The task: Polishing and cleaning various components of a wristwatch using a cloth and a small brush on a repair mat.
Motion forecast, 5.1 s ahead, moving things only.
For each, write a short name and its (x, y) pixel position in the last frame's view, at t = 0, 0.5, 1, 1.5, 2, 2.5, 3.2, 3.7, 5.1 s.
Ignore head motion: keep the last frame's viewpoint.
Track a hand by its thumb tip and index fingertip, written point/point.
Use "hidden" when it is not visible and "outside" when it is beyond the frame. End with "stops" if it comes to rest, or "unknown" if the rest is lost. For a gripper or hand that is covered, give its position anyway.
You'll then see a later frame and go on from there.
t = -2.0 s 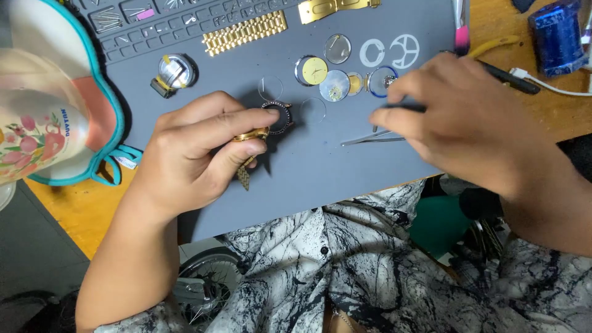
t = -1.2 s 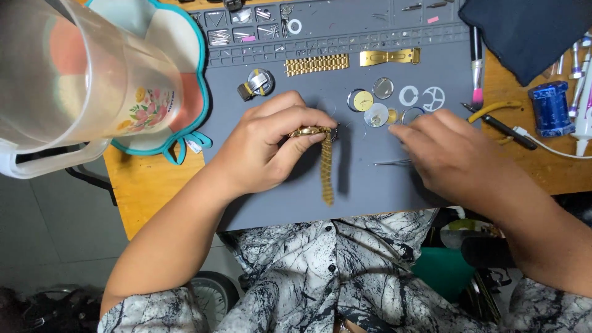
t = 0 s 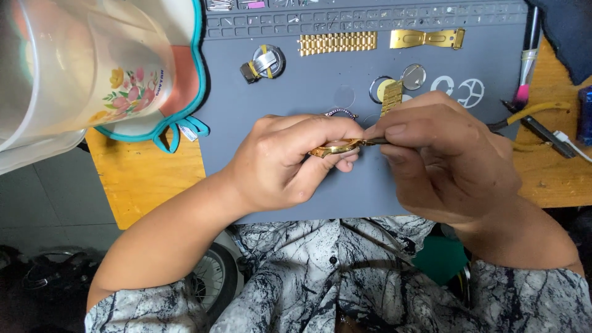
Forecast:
gold watch case with half bracelet: (340, 146) (340, 146) (339, 145) (341, 147) (337, 119) (348, 122) (391, 164) (384, 177) (307, 134)
small metal pin punch: (376, 142) (376, 143) (373, 142) (372, 142) (386, 117) (400, 92) (429, 104) hidden (400, 149)
left hand: (334, 141)/(361, 143) (338, 142)/(362, 144) (334, 141)/(360, 141) (335, 141)/(359, 145) (320, 117)/(345, 127) (326, 109)/(365, 95) (363, 153)/(381, 141) (327, 116)/(350, 106) (302, 89)/(329, 56)
right hand: (395, 154)/(395, 136) (394, 152)/(391, 135) (389, 152)/(391, 134) (390, 151)/(389, 132) (422, 128)/(421, 109) (416, 86)/(410, 83) (442, 119)/(456, 107) (406, 180)/(403, 170) (395, 85)/(383, 53)

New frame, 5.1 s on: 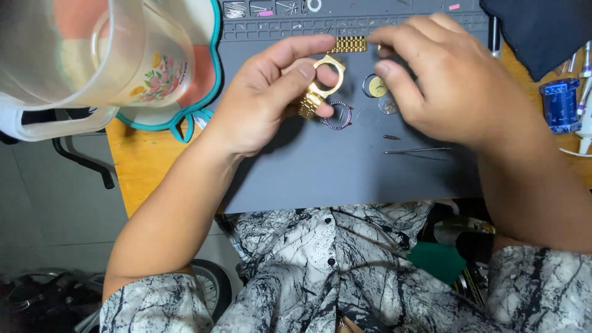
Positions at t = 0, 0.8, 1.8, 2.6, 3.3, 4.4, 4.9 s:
gold watch case with half bracelet: (323, 83) (289, 49) (310, 99) (295, 134) stops
gold link bracelet half: (350, 43) (330, 46) (436, 65) (400, 138) (378, 130) hidden hidden
dark navy polishing cloth: (541, 30) (541, 30) (541, 30) (541, 30) outside (426, 110) (414, 118)
left hand: (313, 67)/(332, 45) (284, 45)/(301, 48) (308, 105)/(300, 80) (411, 131)/(423, 128) (388, 132)/(402, 113) (405, 150)/(428, 115) outside/(444, 321)
right hand: (385, 66)/(375, 43) (320, 59)/(323, 38) (434, 53)/(421, 48) (519, 47)/(487, 43) outside (465, 61)/(422, 105) (446, 76)/(430, 85)

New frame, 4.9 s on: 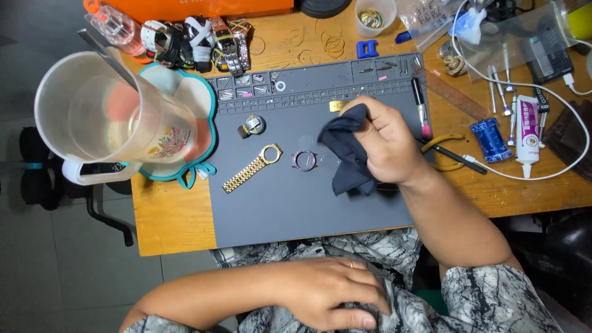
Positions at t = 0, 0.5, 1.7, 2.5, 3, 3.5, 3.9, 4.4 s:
dark navy polishing cloth: (347, 150) (339, 157) (330, 160) (326, 163) (327, 160) (342, 164) (338, 164) (328, 166)
left hand: (370, 323)/(387, 314) (330, 232)/(334, 225) (337, 235)/(336, 231) (336, 241)/(328, 241) (327, 248)/(321, 244) (343, 269)/(356, 258) (294, 133)/(295, 104) (307, 159)/(332, 133)
right hand: (349, 118)/(344, 125) (345, 121)/(339, 143) (329, 135)/(329, 162) (324, 141)/(325, 160) (330, 136)/(327, 154) (335, 132)/(328, 140) (336, 137)/(330, 147) (331, 142)/(344, 171)

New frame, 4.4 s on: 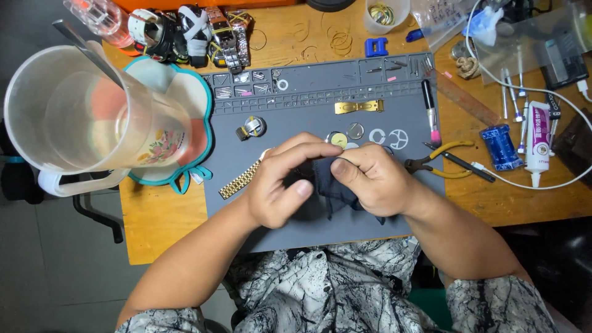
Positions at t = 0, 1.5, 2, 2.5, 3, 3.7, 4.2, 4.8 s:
dark navy polishing cloth: (333, 183) (316, 168) (320, 170) (321, 182) (317, 171) (315, 175) (326, 181) (310, 159)
left hand: (313, 183)/(340, 149) (308, 144)/(318, 148) (307, 144)/(320, 137) (318, 160)/(331, 154) (319, 157)/(327, 150) (305, 152)/(317, 153) (317, 170)/(312, 171) (286, 131)/(301, 125)
right hand: (337, 157)/(350, 187) (329, 149)/(342, 178) (332, 155)/(327, 168) (333, 154)/(337, 184) (332, 154)/(333, 181) (328, 161)/(333, 184) (325, 168)/(340, 185) (332, 151)/(326, 155)

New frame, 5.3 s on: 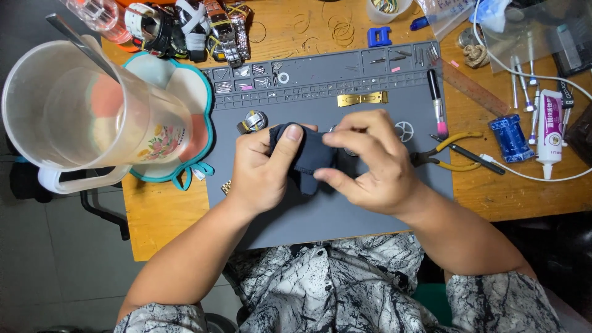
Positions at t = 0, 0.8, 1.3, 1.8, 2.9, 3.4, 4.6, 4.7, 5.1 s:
gold watch case with half bracelet: (227, 187) (227, 187) hidden hidden (307, 135) (313, 146) (312, 157) (308, 154) (316, 159)
gold link bracelet half: hidden hidden (508, 119) (436, 134) (355, 135) (343, 155) (342, 151) (341, 154) (348, 159)
dark navy polishing cloth: (308, 155) (320, 148) (501, 64) (471, 66) stops
left hand: (298, 121)/(315, 141) (295, 129)/(323, 150) (486, 13)/(503, 40) (353, 84)/(349, 94) (311, 143)/(312, 125) (293, 147)/(308, 145) (322, 176)/(324, 138) (321, 170)/(324, 139) (311, 160)/(325, 145)
right hand: (318, 169)/(326, 133) (334, 148)/(340, 147) (524, 127)/(522, 128) (444, 138)/(428, 136) (348, 134)/(340, 133) (335, 157)/(334, 153) (345, 151)/(337, 165) (342, 157)/(336, 163) (333, 163)/(332, 161)

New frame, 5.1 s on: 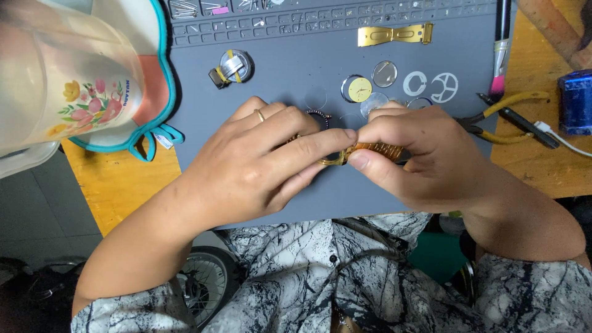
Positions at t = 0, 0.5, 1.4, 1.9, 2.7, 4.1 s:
gold watch case with half bracelet: (332, 158) (325, 159) (325, 166) (324, 171) (312, 176) (312, 157)
gold link bracelet half: (377, 151) (371, 165) (365, 164) (368, 171) (366, 168) (339, 108)
left hand: (324, 158)/(347, 134) (336, 179)/(338, 136) (336, 177)/(314, 169) (336, 182)/(317, 176) (331, 190)/(324, 176) (327, 152)/(295, 162)
right hand: (353, 154)/(353, 151) (346, 172)/(348, 174) (350, 165)/(351, 160) (346, 175)/(350, 172) (344, 171)/(343, 160) (447, 150)/(449, 137)

